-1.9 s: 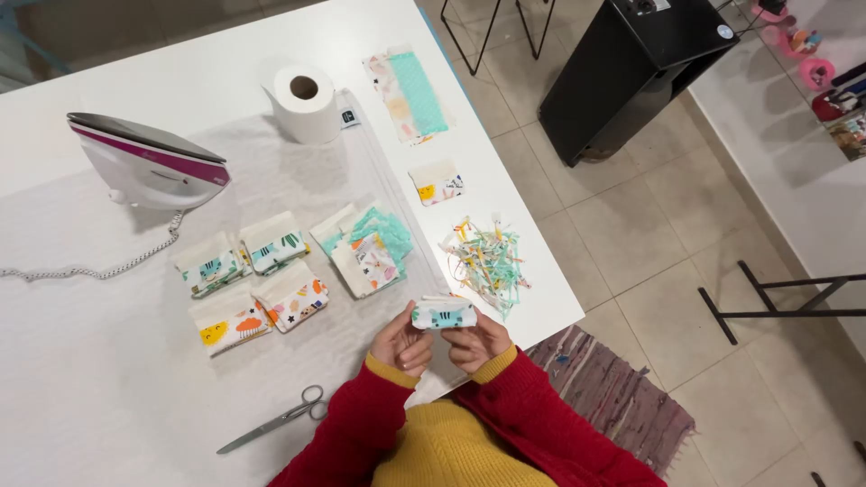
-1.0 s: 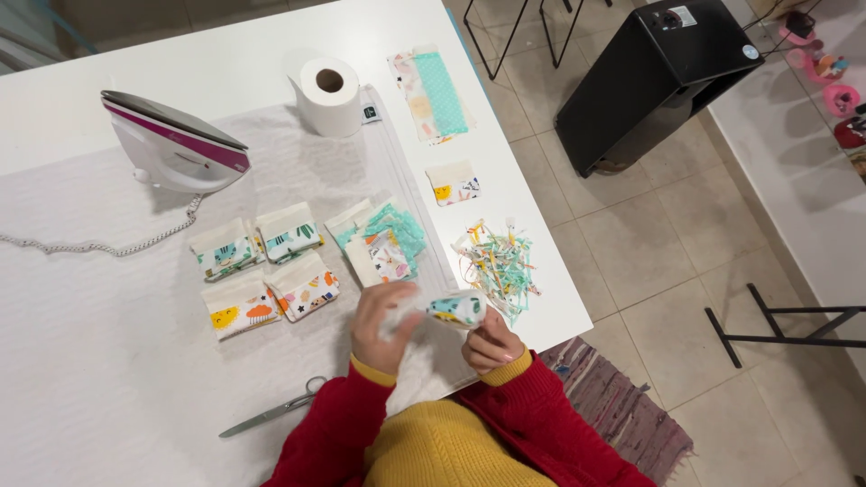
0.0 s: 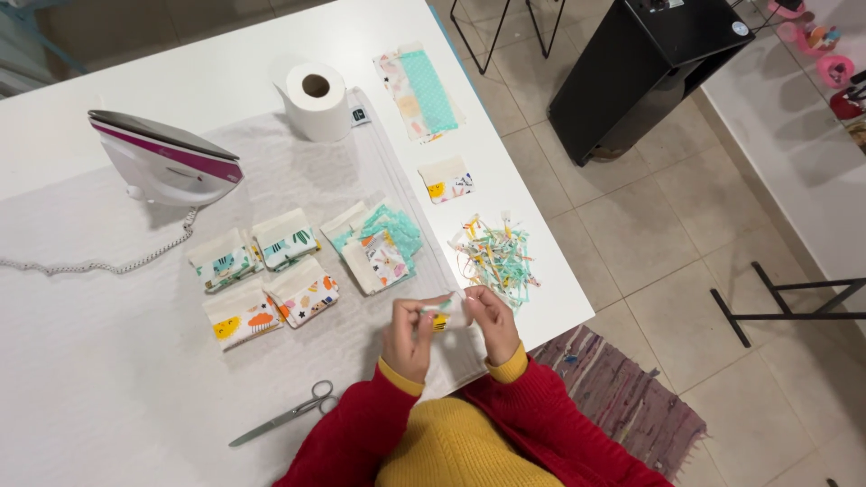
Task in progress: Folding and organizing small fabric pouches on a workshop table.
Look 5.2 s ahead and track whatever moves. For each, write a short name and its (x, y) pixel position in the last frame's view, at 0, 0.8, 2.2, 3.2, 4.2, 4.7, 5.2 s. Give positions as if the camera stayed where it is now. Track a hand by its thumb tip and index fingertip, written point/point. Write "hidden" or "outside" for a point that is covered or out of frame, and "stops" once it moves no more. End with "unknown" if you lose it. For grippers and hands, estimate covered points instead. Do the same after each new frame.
cream pouch with tiger and leaf print: (445, 314) (442, 320) (437, 323) (439, 308) (300, 272) (275, 221) (281, 233)
cream pouch with colorful shapes print: (377, 261) (377, 261) (377, 261) (377, 261) (377, 261) (364, 238) (372, 249)
left hand: (429, 315)/(426, 312) (415, 309)/(417, 305) (414, 313)/(414, 307) (424, 300)/(420, 301) (269, 259)/(279, 271) (261, 221)/(231, 201) (360, 261)/(353, 245)
right hand: (468, 302)/(462, 300) (458, 303)/(455, 299) (457, 313)/(459, 305) (458, 282)/(461, 278) (367, 281)/(353, 280) (343, 268)/(367, 251) (375, 257)/(381, 251)

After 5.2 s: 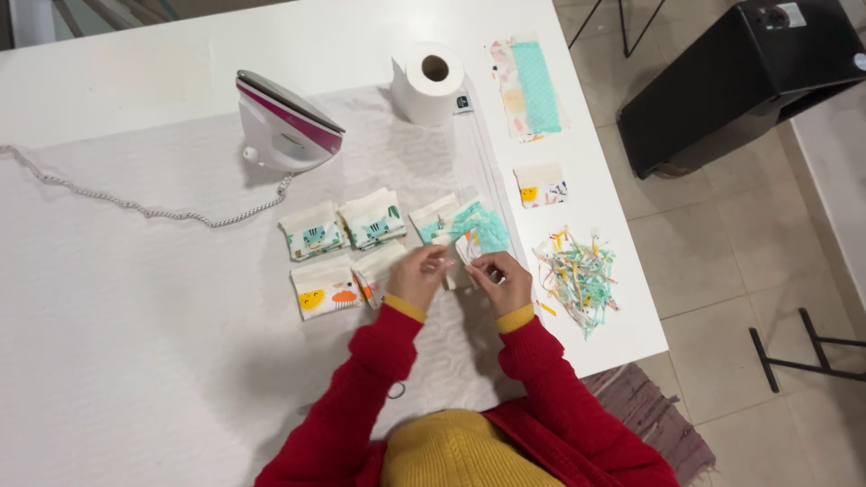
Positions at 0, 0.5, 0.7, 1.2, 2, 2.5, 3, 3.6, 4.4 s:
cream pouch with colorful shapes print: (464, 257) (486, 299) (494, 297) (488, 329) (507, 339) (496, 350) (502, 345) (519, 342) (523, 355)
left hand: (452, 267)/(446, 250) (476, 309)/(481, 303) (482, 320)/(474, 308) (483, 319)/(475, 330) (496, 358)/(500, 356) (471, 318)/(491, 339) (487, 335)/(508, 344) (498, 343)/(521, 339) (497, 332)/(517, 342)
right hand: (469, 268)/(476, 262) (492, 318)/(498, 312) (504, 319)/(514, 311) (479, 339)/(494, 334) (513, 329)/(520, 316) (527, 347)/(500, 360) (529, 327)/(506, 348) (537, 322)/(543, 363) (548, 334)/(558, 384)

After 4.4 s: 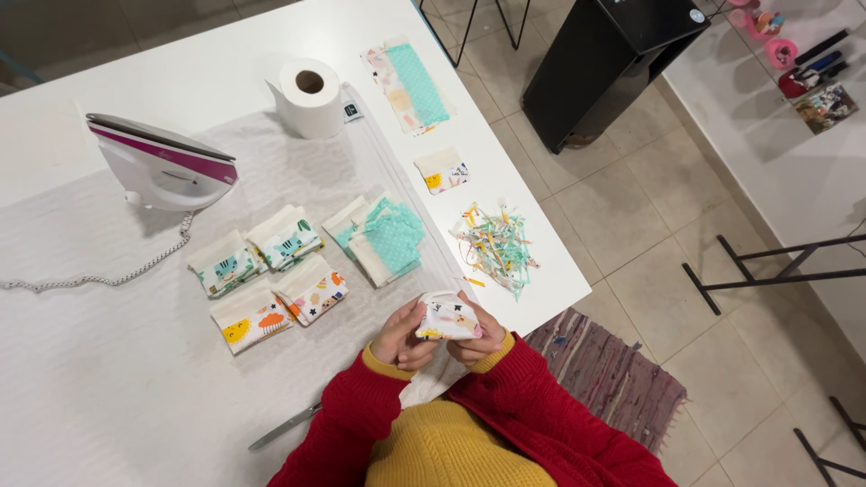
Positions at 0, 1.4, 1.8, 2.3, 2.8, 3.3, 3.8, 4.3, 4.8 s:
cream pouch with colorful shapes print: (448, 318) (436, 305) (435, 294) (407, 293) (410, 295) (417, 309) (419, 311) (416, 303) (413, 311)
left hand: (415, 303)/(436, 307) (420, 305)/(414, 300) (409, 302)/(409, 293) (383, 281)/(381, 276) (388, 285)/(384, 277) (394, 296)/(388, 287) (400, 297)/(392, 289) (391, 290)/(384, 284) (393, 295)/(392, 288)
right hand: (467, 293)/(482, 334) (442, 300)/(438, 297) (433, 317)/(429, 303) (418, 324)/(421, 306) (422, 312)/(418, 300) (424, 326)/(415, 292) (427, 337)/(415, 305) (441, 318)/(432, 279) (427, 285)/(424, 284)

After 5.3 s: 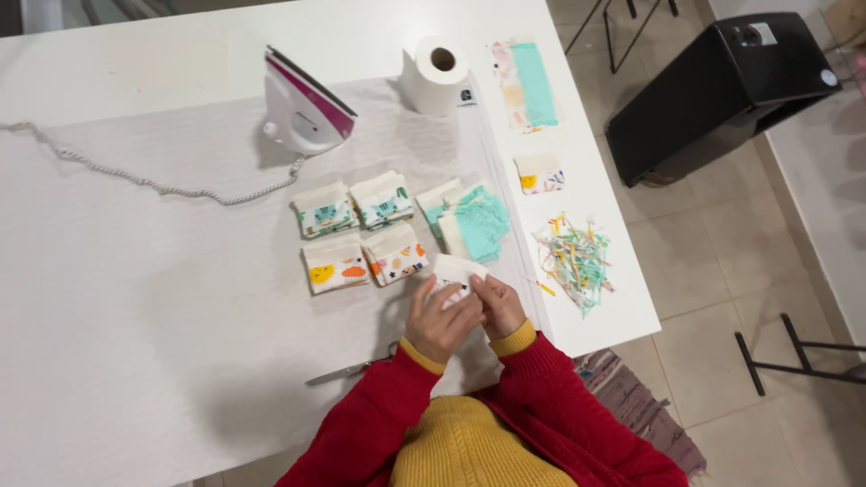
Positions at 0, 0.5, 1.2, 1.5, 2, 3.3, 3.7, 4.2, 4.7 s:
cream pouch with colorful shapes print: (456, 279) (384, 277) (317, 257) (324, 255) (332, 264) stops
mint polka-dot pouch with cream band: (472, 230) (472, 230) (472, 230) (472, 230) (468, 219) (499, 277) (514, 301) (517, 299) (529, 312)
left hand: (478, 310)/(474, 295) (368, 285)/(371, 276) (347, 259)/(330, 228) (365, 266)/(345, 233) (401, 277)/(393, 245) (490, 267)/(482, 267) (515, 290)/(515, 278) (505, 315)/(510, 305) (502, 303)/(521, 309)
right hand: (486, 273)/(472, 285) (398, 259)/(410, 276) (352, 231)/(351, 222) (460, 233)/(461, 224) (445, 251)/(461, 241) (504, 296)/(515, 285) (514, 294)/(524, 285) (530, 296)/(530, 288) (540, 289)/(531, 300)

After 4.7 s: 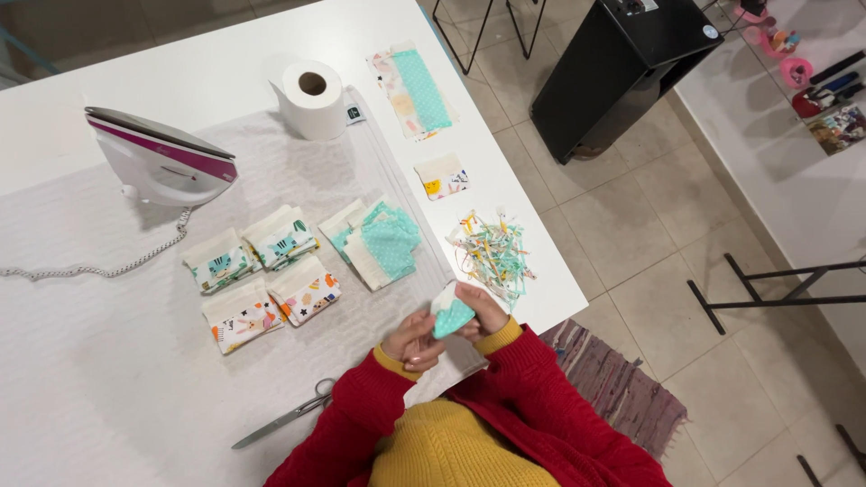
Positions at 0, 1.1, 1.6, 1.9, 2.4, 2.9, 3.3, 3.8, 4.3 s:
mint polka-dot pouch with cream band: (452, 313) (442, 314) (433, 322) (437, 317) (449, 309) (449, 326) (451, 323) (435, 344) (434, 319)
left hand: (422, 311)/(441, 312) (416, 307)/(445, 329) (403, 300)/(430, 331) (403, 299)/(424, 327) (407, 307)/(428, 328) (432, 311)/(433, 293) (423, 308)/(426, 296) (411, 298)/(417, 298) (415, 310)/(427, 311)
right hand: (459, 288)/(452, 300) (465, 285)/(458, 309) (456, 318)/(446, 332) (469, 308)/(454, 334) (474, 296)/(475, 321) (457, 312)/(445, 304) (456, 303)/(449, 303) (468, 315)/(462, 321) (454, 312)/(455, 320)

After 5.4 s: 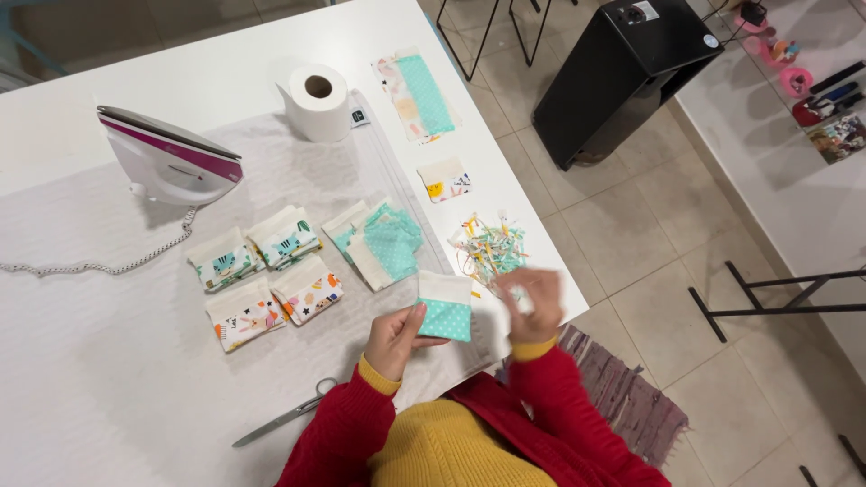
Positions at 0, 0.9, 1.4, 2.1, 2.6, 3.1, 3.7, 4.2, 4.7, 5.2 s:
mint polka-dot pouch with cream band: (444, 307) (446, 325) (434, 314) (427, 319) (417, 290) (391, 315) (294, 357) (246, 377) (244, 375) (264, 371)
mint polka-dot pouch with cream band: (383, 252) (383, 252) (383, 252) (383, 252) (383, 252) (383, 252) (383, 252) (383, 252) (376, 230) (391, 251)
left hand: (419, 308)/(444, 316) (444, 314)/(437, 302) (409, 297)/(412, 295) (406, 297)/(398, 304) (405, 316)/(394, 288) (355, 316)/(362, 292) (277, 349)/(280, 352) (318, 375)/(288, 343) (326, 368)/(312, 340) (390, 301)/(385, 280)
right hand: (501, 285)/(502, 280) (447, 304)/(449, 291) (458, 295)/(448, 285) (450, 283)/(444, 298) (421, 298)/(402, 297) (417, 284)/(411, 294) (312, 329)/(320, 337) (373, 290)/(375, 289) (353, 274)/(365, 258) (413, 263)/(416, 254)

